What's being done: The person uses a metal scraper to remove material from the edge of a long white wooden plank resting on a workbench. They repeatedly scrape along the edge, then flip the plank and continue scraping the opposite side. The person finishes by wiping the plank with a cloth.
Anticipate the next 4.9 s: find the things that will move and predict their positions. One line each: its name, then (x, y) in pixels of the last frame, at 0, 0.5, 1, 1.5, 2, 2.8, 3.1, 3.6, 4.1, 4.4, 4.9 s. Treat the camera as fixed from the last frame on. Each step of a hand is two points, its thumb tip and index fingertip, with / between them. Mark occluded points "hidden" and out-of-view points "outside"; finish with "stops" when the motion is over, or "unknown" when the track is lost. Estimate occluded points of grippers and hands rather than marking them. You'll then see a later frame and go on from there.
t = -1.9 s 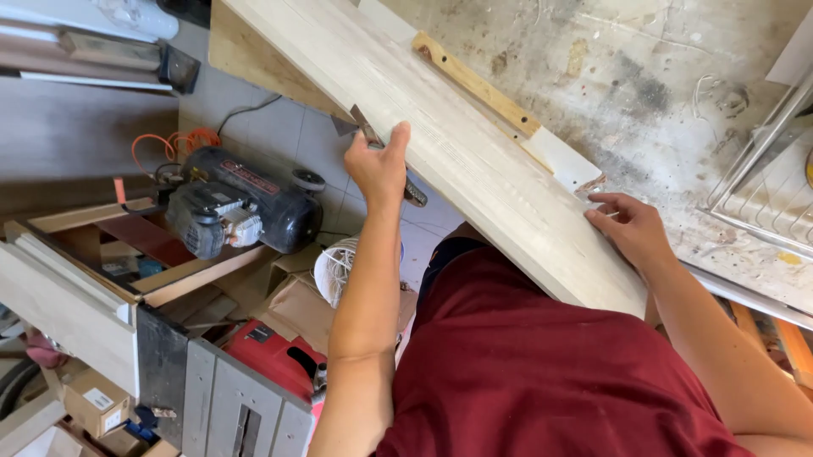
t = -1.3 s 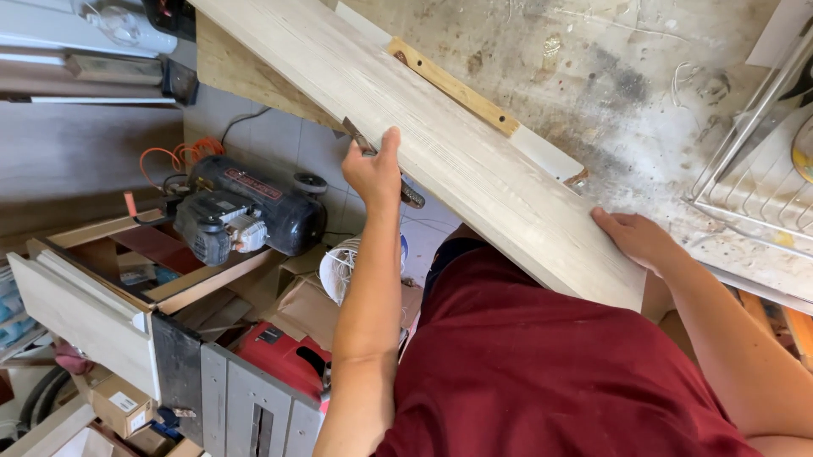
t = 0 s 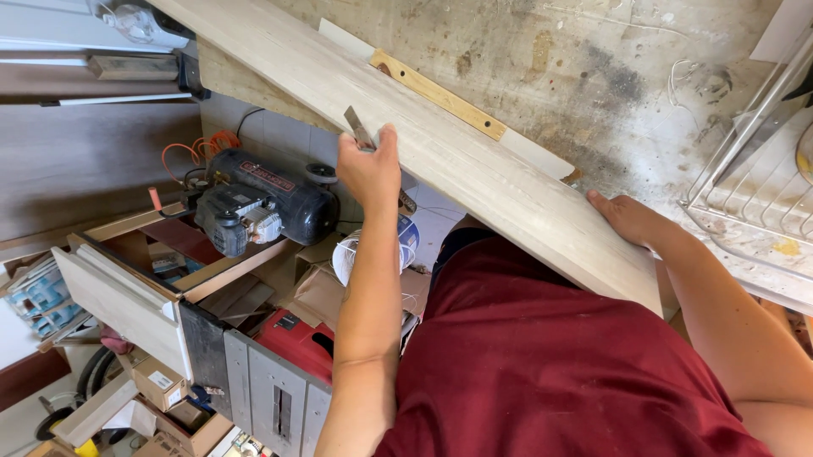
long white wooden plank: (419, 135) (432, 131) (421, 129) (380, 105) (389, 98) (413, 99) (410, 104) (409, 112) stops
metal scraper: (361, 133) (375, 111) (368, 106) (296, 52) (330, 125) (468, 197) (468, 200) (475, 214) (474, 212) (477, 212) (484, 216)
left hand: (386, 128)/(372, 152) (397, 108)/(380, 130) (389, 99)/(372, 122) (321, 50)/(310, 70) (352, 131)/(331, 132) (463, 199)/(441, 215) (464, 200)/(445, 219) (473, 216)/(451, 234) (473, 213)/(451, 231) (476, 215)/(454, 232) (482, 218)/(462, 237)
right hand: (588, 189)/(595, 219) (595, 200)/(602, 201) (610, 234)/(594, 219) (504, 214)/(505, 196) (498, 260)/(489, 235) (478, 178)/(472, 184) (469, 186)/(481, 198) (476, 205)/(491, 212) (475, 201)/(492, 210) (478, 201)/(499, 209) (484, 205)/(507, 213)

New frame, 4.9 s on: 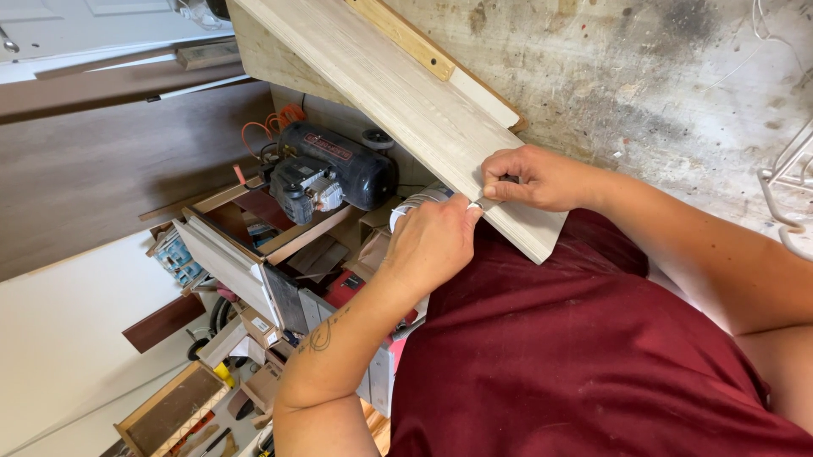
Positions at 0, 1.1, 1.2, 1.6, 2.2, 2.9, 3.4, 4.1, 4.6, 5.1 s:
long white wooden plank: (394, 94) (401, 92) (402, 92) (402, 88) stops
metal scraper: (479, 204) (488, 204) (490, 204) (505, 212) (501, 206) (501, 207) (515, 216) (532, 231) (494, 207) (507, 201)
left hand: (472, 208)/(458, 226) (483, 210)/(464, 227) (487, 212)/(466, 226) (502, 219)/(480, 234) (497, 210)/(475, 228) (498, 211)/(476, 228) (511, 221)/(488, 238) (528, 237)/(507, 248) (483, 217)/(471, 232) (501, 210)/(483, 225)
right hand: (480, 192)/(509, 199) (493, 191)/(521, 199) (495, 191)/(523, 199) (504, 201)/(536, 208) (501, 193)/(534, 200) (504, 193)/(535, 201) (515, 204)/(544, 213) (549, 211)/(563, 226) (559, 260)/(553, 251) (517, 179)/(523, 195)

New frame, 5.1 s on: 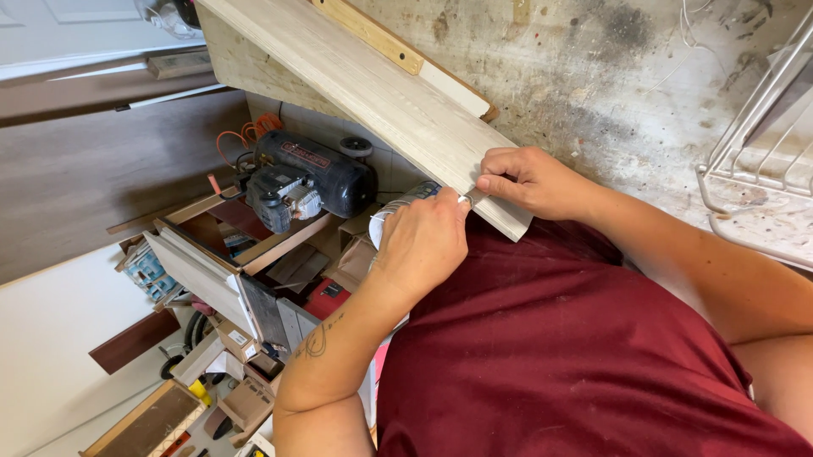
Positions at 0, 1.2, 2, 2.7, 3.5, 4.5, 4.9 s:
metal scraper: (467, 198) (478, 209) (494, 220) (502, 227) (511, 233) (504, 227) (513, 237)
left hand: (461, 206)/(447, 222) (473, 216)/(456, 231) (483, 225)/(470, 242) (496, 233)/(480, 249) (501, 240)/(484, 252) (498, 234)/(481, 249) (506, 242)/(489, 256)
right hand: (478, 178)/(485, 193) (486, 191)/(505, 209) (495, 206)/(523, 221) (504, 212)/(537, 227) (514, 219)/(547, 227) (508, 213)/(538, 226) (513, 221)/(547, 231)

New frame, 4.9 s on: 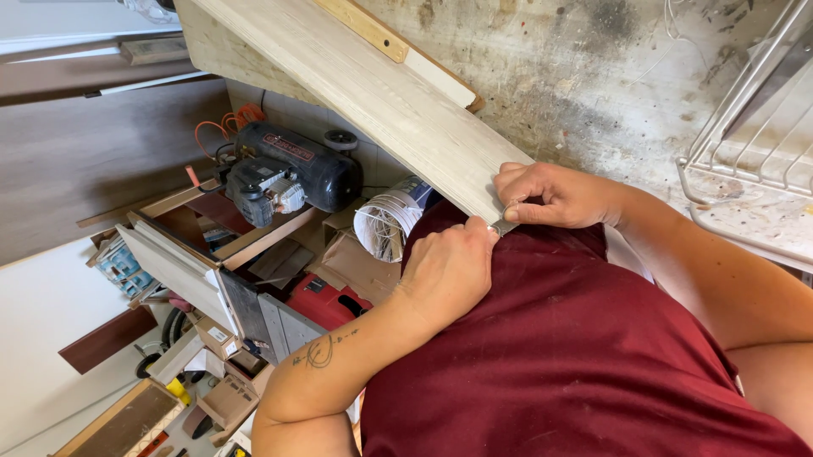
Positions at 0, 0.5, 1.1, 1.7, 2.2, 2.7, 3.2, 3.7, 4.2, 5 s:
long white wooden plank: (354, 80) (355, 75) (330, 79) (333, 67) (334, 62) (315, 59) (301, 66) (281, 37) (260, 13) (283, 20)
metal scraper: (498, 228) (428, 183) (392, 196) (392, 141) (389, 143) (361, 149) (341, 134) (293, 68) (284, 55) (288, 54)
left hand: (491, 233)/(474, 248) (416, 193)/(415, 217) (386, 208)/(393, 231) (379, 150)/(372, 172) (380, 149)/(373, 168) (356, 168)/(349, 155) (343, 154)/(330, 146) (291, 91)/(279, 94) (279, 81)/(267, 80) (279, 87)/(276, 83)
right hand: (498, 213)/(532, 223) (513, 233)/(495, 217) (467, 230)/(451, 196) (413, 112)/(419, 131) (395, 123)/(412, 133) (372, 99)/(382, 116) (353, 111)/(355, 103) (304, 49)/(312, 45) (293, 37)/(302, 36) (362, 133)/(349, 56)

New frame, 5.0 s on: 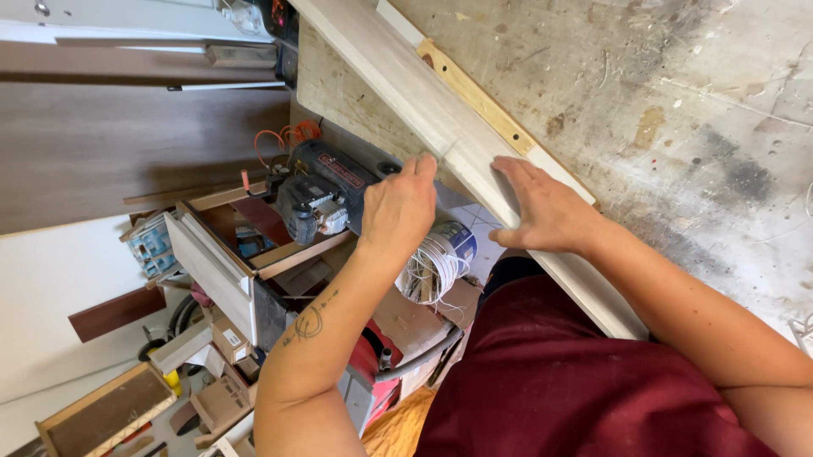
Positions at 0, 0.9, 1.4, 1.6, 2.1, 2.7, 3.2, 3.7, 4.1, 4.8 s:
long white wooden plank: (445, 127) (460, 137) (470, 157) (472, 153) (474, 157) (471, 157) (472, 159) (486, 162) (487, 167) (494, 182)
metal scraper: (442, 157) (467, 193) (493, 221) (464, 182) (483, 208) (527, 258) (553, 284) (576, 304) (607, 347) (493, 269)
left hand: (426, 182)/(424, 179) (453, 222)/(453, 216) (474, 239)/(472, 238) (450, 206)/(442, 203) (467, 236)/(464, 234) (502, 279)/(504, 281) (522, 308)/(526, 303) (546, 328)/(550, 318) (573, 356)/(577, 345) (488, 295)/(482, 272)
right hand: (493, 240)/(493, 165) (555, 288)/(557, 231) (590, 333)/(594, 279) (602, 334)/(604, 274) (630, 336)/(609, 280) (624, 337)/(604, 278) (607, 334)/(596, 277) (612, 333)/(601, 274) (611, 332)/(606, 277) (573, 334)/(557, 284)

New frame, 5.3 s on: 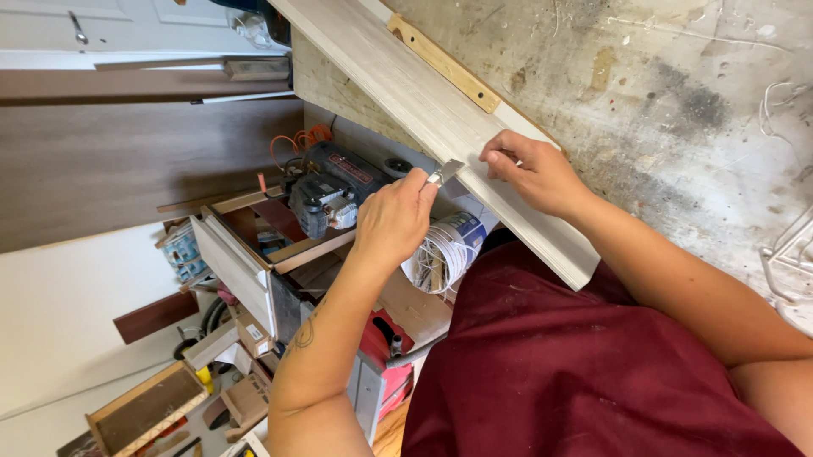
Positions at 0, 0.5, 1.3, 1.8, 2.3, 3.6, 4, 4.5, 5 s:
metal scraper: (443, 173) (438, 164) (434, 166) (440, 168) (424, 152) (429, 167) (456, 183) (463, 187) (467, 189)
left hand: (436, 188)/(423, 195) (435, 174)/(420, 183) (436, 189)/(421, 168) (429, 186)/(423, 174) (414, 169)/(409, 165) (423, 180)/(411, 163) (448, 200)/(440, 189) (453, 203)/(444, 192) (457, 207)/(448, 196)
right hand: (488, 155)/(482, 159) (443, 147)/(454, 152) (444, 149)/(450, 146) (448, 153)/(454, 153) (433, 134)/(442, 136) (438, 146)/(444, 149) (465, 166)/(471, 172) (471, 169)/(480, 178) (475, 175)/(486, 181)

